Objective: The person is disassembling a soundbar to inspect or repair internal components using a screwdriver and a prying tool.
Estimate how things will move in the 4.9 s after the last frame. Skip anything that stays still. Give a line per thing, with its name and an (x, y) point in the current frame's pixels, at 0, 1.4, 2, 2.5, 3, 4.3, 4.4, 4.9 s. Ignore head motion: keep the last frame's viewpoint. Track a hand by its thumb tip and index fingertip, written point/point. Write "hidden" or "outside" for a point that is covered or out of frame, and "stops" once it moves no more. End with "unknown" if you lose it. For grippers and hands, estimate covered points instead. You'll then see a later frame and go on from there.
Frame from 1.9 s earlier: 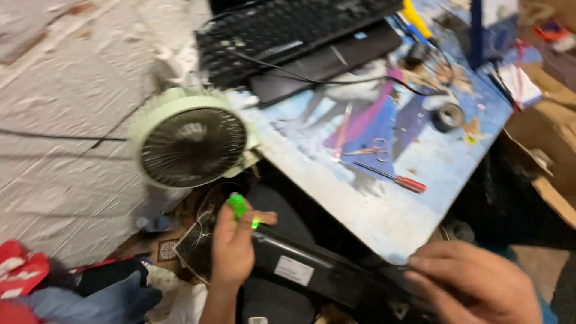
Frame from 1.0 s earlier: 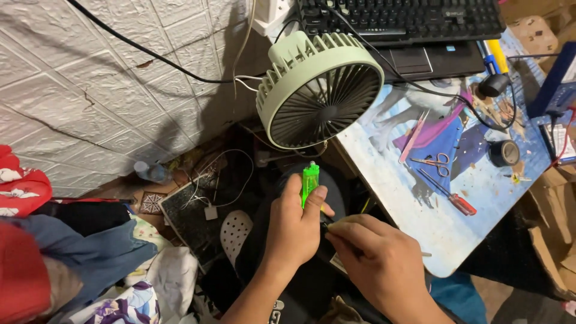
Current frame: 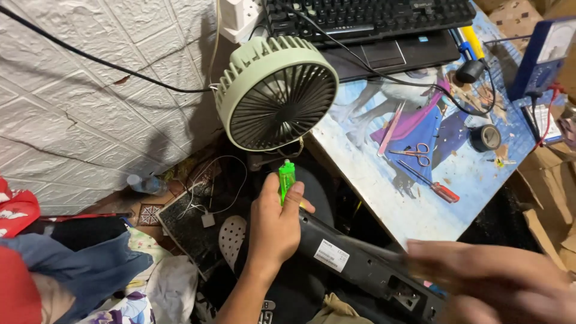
black soundbar: (364, 268) (330, 249) (334, 251) (350, 256) (357, 253) (347, 255) stops
green lighter with LED light: (286, 181) (287, 181) (287, 182) (296, 186) (327, 175) (343, 220) (349, 228) (366, 234)
screwdriver with dark brown handle: hidden (333, 248) (330, 249) (324, 247) hidden (376, 238) stops
left hand: (297, 184)/(295, 195) (299, 182)/(295, 194) (298, 184)/(293, 197) (308, 189)/(302, 200) (339, 178)/(333, 189) (334, 208)/(347, 201) (338, 210)/(353, 208) (353, 218)/(366, 215)

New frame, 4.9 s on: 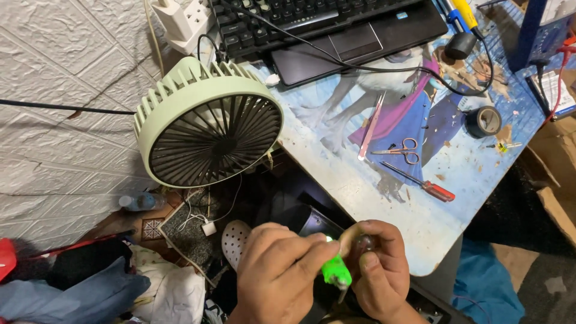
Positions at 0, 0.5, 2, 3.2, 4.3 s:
green lighter with LED light: (335, 268) (328, 259) (330, 217) (328, 258) (294, 197)
screwdriver with dark brown handle: (358, 257) (359, 256) (355, 238) (357, 238) (350, 254)
left hand: (319, 252)/(335, 245) (320, 238)/(331, 232) (326, 205)/(331, 202) (315, 259)/(324, 257) (297, 200)/(305, 189)
right hand: (369, 256)/(361, 227) (369, 254)/(359, 227) (365, 236)/(358, 215) (366, 234)/(358, 215) (359, 247)/(349, 221)

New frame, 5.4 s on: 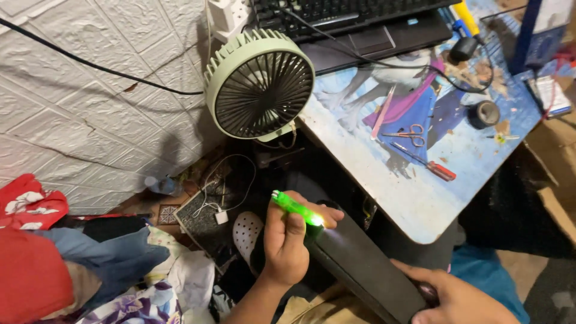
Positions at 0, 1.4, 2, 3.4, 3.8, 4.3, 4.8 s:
black soundbar: (367, 273) (333, 257) (321, 264) (323, 253) (319, 249) (331, 251) (317, 241)
green lighter with LED light: (297, 209) (255, 195) (257, 192) (272, 173) (268, 169) (269, 187) (267, 186)
screwdriver with dark brown handle: (427, 293) (391, 263) (392, 291) hidden hidden (372, 254) (347, 238)
left hand: (293, 215)/(307, 209) (248, 194)/(264, 193) (257, 197)/(267, 197) (270, 178)/(275, 191) (269, 176)/(276, 186) (265, 185)/(288, 183) (262, 188)/(266, 183)
right hand: (405, 309)/(387, 262) (381, 280)/(357, 255) (381, 303)/(372, 286) (360, 260)/(344, 276) (346, 270)/(334, 267) (359, 254)/(350, 251) (330, 258)/(337, 228)

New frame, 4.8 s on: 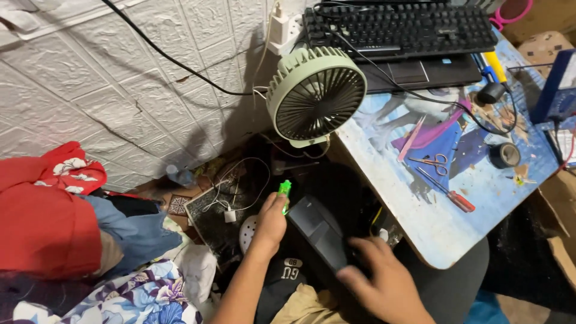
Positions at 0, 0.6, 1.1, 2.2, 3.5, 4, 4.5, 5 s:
black soundbar: (331, 252) (327, 261) (324, 263) (308, 257) hidden (287, 246) (342, 257) (372, 294)
green lighter with LED light: (284, 193) (269, 191) (262, 195) (241, 191) hidden (254, 187) (302, 223) (337, 215)
screwdriver with dark brown handle: (357, 255) (328, 228) (323, 230) (289, 214) hidden hidden (398, 285) (393, 264)
left hand: (280, 194)/(283, 190) (266, 196)/(265, 192) (262, 202)/(267, 197) (242, 191)/(247, 194) unknown
right hand: (341, 271)/(349, 243) (305, 245)/(316, 212) (299, 248)/(310, 220) (269, 223)/(284, 207) (307, 181)/(307, 178) (284, 201)/(282, 202) (389, 278)/(378, 241) (383, 256)/(377, 237)

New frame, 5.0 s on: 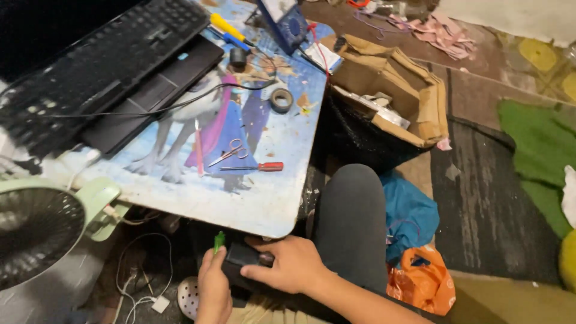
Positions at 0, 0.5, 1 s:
screwdriver with dark brown handle: (266, 258) (253, 244) hidden
right hand: (244, 268)/(247, 243) (227, 256)/(238, 219) (225, 254)/(235, 240)

